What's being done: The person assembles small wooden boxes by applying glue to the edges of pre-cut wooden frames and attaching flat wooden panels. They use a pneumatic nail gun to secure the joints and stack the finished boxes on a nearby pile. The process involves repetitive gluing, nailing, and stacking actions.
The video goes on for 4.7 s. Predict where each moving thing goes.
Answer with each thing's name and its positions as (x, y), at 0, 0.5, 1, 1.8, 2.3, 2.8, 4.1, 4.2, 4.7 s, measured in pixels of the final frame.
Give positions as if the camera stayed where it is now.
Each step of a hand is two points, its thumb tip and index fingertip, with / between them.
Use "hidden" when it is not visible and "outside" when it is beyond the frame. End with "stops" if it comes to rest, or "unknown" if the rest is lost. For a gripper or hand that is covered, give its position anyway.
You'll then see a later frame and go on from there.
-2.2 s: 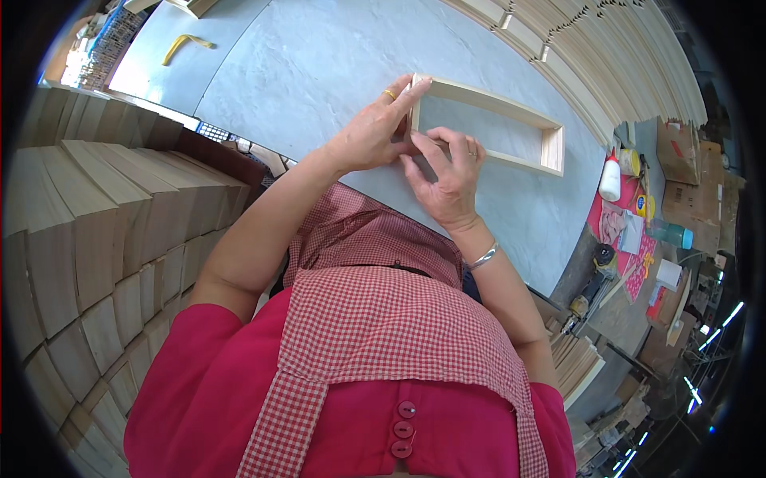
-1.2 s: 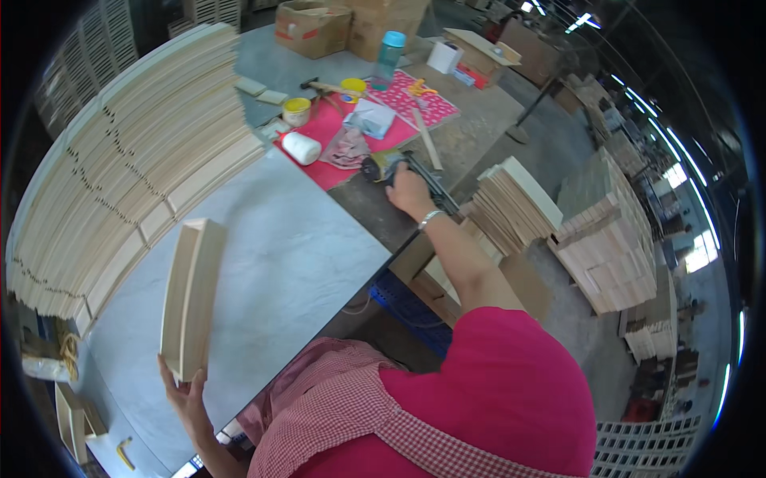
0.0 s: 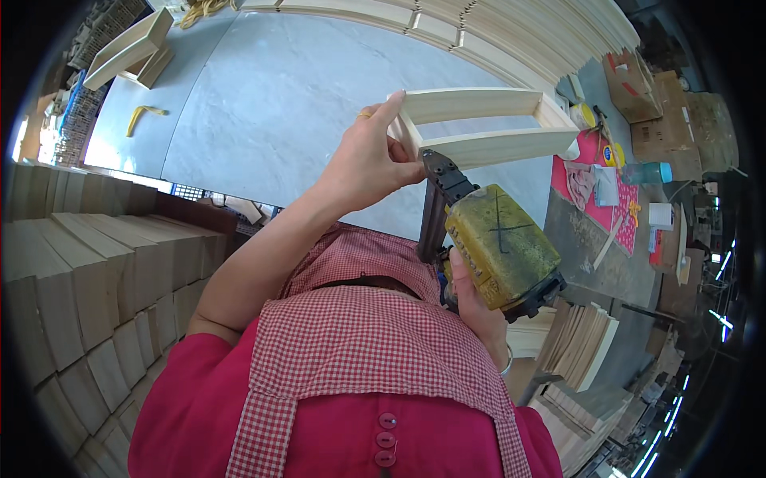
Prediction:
rectangular wooden box frame: (485, 127) (487, 134) (477, 125) (471, 123) (447, 140) (388, 119) (390, 137) (404, 144) (376, 113)
yellow pneumatic nail gun: (488, 241) (488, 244) (483, 245) (479, 244) (569, 244) (577, 241) (566, 248) stops
white glue bottle with red nozzle: (570, 151) (570, 151) (570, 151) (570, 151) (570, 151) (570, 151) (579, 144) (586, 150) (621, 174)
left hand: (424, 173)/(398, 103) (417, 169)/(404, 102) (426, 148)/(397, 99) (429, 149)/(398, 102) (367, 113)/(367, 146) (286, 102)/(292, 138) (363, 172)/(385, 150) (366, 143)/(377, 125) (362, 78)/(355, 95)
right hand: (447, 265)/(449, 247) (448, 267)/(451, 246) (445, 265)/(451, 247) (438, 268)/(446, 252) (536, 254)/(551, 252) (563, 253)/(592, 243) (595, 152)/(592, 150) (605, 166)/(592, 154) (649, 210)/(620, 174)

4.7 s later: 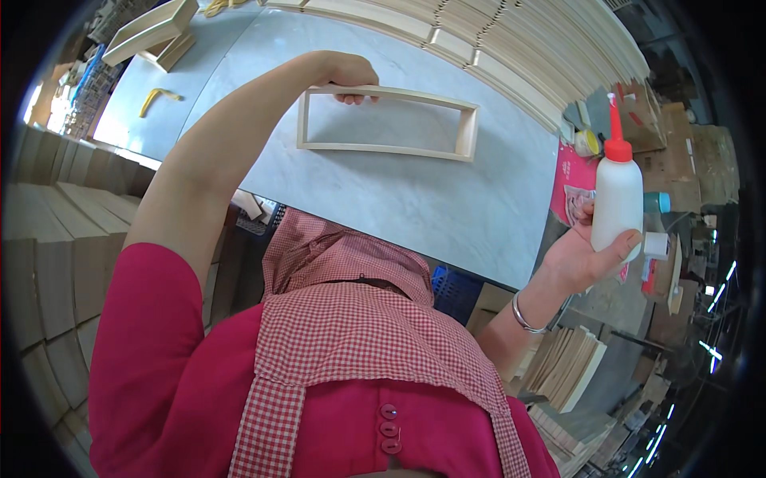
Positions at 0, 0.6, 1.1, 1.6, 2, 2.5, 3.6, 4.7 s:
rectangular wooden box frame: (388, 123) (386, 120) (392, 144) stops
white glue bottle with red nozzle: (618, 201) (588, 173) (414, 147) (385, 145) (390, 122) (409, 115) (524, 187) (393, 182)
left hand: (378, 87)/(370, 103) (401, 161)/(413, 141) (413, 221)/(424, 189) (412, 228)/(413, 203) (413, 227)/(420, 196) (412, 226)/(426, 191) unknown
right hand: (642, 236)/(617, 201) (622, 214)/(613, 175) (418, 148)/(441, 128) (372, 154)/(405, 116) (374, 132)/(409, 97) (394, 121)/(431, 91) (519, 189)/(553, 181) (384, 192)/(425, 158)

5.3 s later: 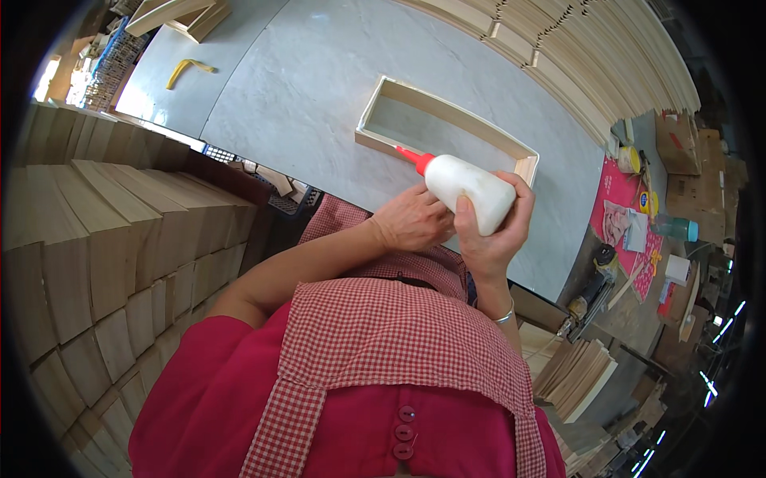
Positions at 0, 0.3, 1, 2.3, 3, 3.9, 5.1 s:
white glue bottle with red nozzle: (467, 190) (498, 211) (555, 260) (535, 158) (612, 176) stops
flat wooden panel: hidden hidden hidden hidden hidden (529, 350) (530, 233)
left hand: (451, 233)/(460, 213) (452, 232)/(456, 209) (450, 229)/(456, 206) (440, 225)/(450, 203) (416, 220)/(435, 199) (429, 208)/(446, 192) (495, 175)/(497, 168)
right hand: (458, 201)/(501, 175) (492, 219)/(532, 202) (552, 264)/(582, 261) (528, 171)/(562, 167) (612, 195)/(615, 204) (525, 339)/(516, 363) (556, 267)/(571, 274)

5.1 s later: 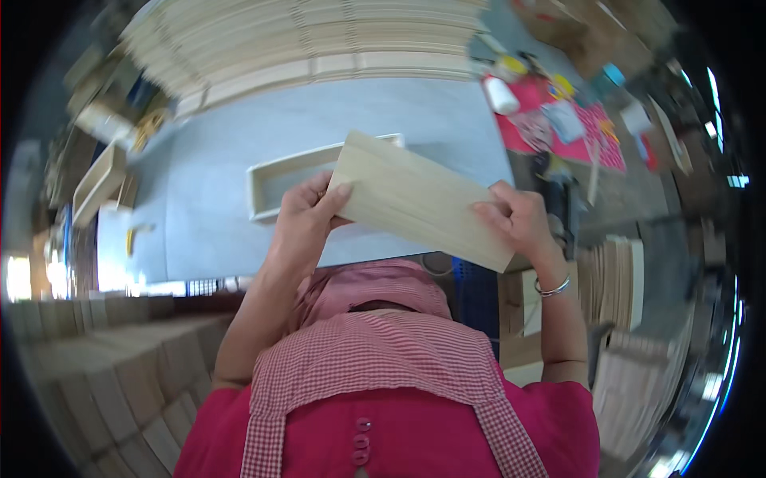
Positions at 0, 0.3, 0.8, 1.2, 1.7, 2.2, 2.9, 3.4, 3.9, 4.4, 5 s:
flat wooden panel: (421, 201) (332, 177) (324, 175) (322, 175) (321, 177) (330, 176) (334, 175) (337, 174) (333, 173) (333, 186) (331, 190)
left hand: (346, 183)/(357, 174) (253, 197)/(269, 187) (261, 228)/(249, 214) (259, 222)/(251, 215) (258, 222)/(253, 219) (254, 223)/(249, 219) (249, 231)/(239, 225) (377, 196)/(372, 165) (382, 195)/(372, 168) (388, 193)/(373, 168) (398, 183)/(380, 163)
right hand: (475, 209)/(497, 204) (422, 202)/(403, 133) (406, 184)/(383, 130) (395, 184)/(377, 133) (391, 192)/(371, 140) (428, 187)/(431, 179) (413, 187)/(423, 192) (395, 145)/(400, 138) (394, 145)/(397, 146) (547, 199)/(567, 194) (549, 191)/(560, 191)

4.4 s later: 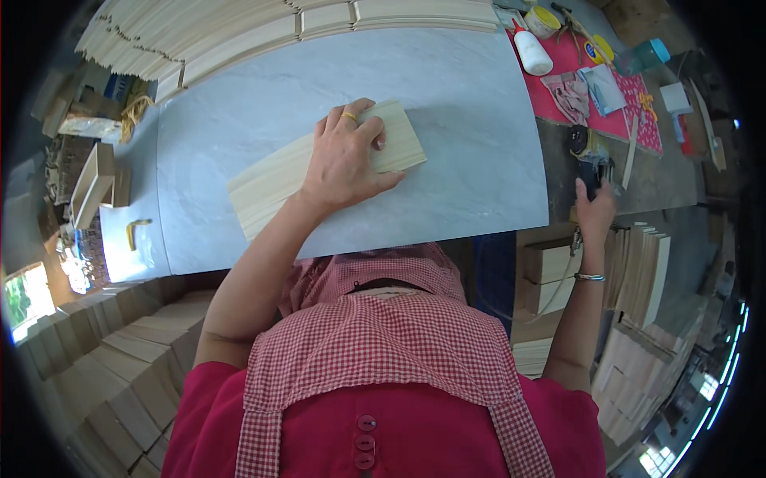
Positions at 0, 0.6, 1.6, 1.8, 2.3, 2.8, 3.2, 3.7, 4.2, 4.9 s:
yellow pneumatic nail gun: (591, 167) (597, 166) (493, 174) (483, 148) (480, 140) (450, 94) (455, 88) (496, 126) (461, 151) (457, 164)
flat wooden panel: (326, 167) (326, 168) (329, 171) (330, 172) (329, 172) (330, 175) (330, 177) (310, 168) (334, 151) (336, 152)
left hand: (392, 171)/(372, 143) (403, 160)/(382, 136) (407, 162)/(388, 135) (407, 163)/(387, 135) (407, 164)/(389, 132) (407, 169)/(387, 126) (409, 170)/(387, 126) (267, 225)/(253, 195) (312, 197)/(292, 168) (316, 198)/(297, 162)
right hand: (579, 179)/(601, 176) (584, 178)/(596, 179) (476, 197)/(497, 198) (468, 172)/(490, 180) (461, 165)/(488, 175) (439, 117)/(472, 120) (449, 112)/(473, 109) (481, 151)/(508, 148) (454, 182)/(475, 172) (441, 193)/(468, 200)

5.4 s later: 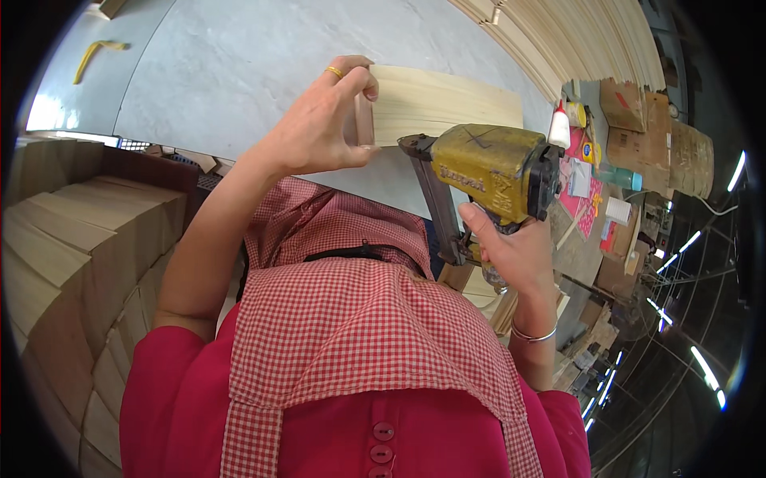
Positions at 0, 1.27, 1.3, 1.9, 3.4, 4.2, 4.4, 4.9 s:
rectangular wooden box frame: (437, 119) (431, 110) (431, 110) (427, 109) (441, 116) (439, 118) (443, 115) (265, 41)
yellow pneumatic nail gun: (485, 185) (468, 135) (469, 134) (479, 78) (533, 98) (535, 90) (566, 123) (548, 214)
flat wooden panel: (443, 110) (436, 103) (436, 103) (436, 104) (447, 113) (443, 115) (449, 112) (249, 42)
left hand: (364, 146)/(368, 95) (369, 149)/(364, 91) (369, 149)/(364, 90) (379, 108)/(338, 79) (432, 144)/(442, 100) (431, 144)/(440, 101) (431, 140)/(441, 96) (214, 58)/(237, 57)
right hand: (463, 210)/(471, 192) (447, 167)/(459, 150) (448, 166)/(459, 149) (466, 107)/(477, 97) (524, 115)/(531, 110) (527, 108)/(536, 106) (556, 136)/(563, 137) (540, 227)/(559, 218)

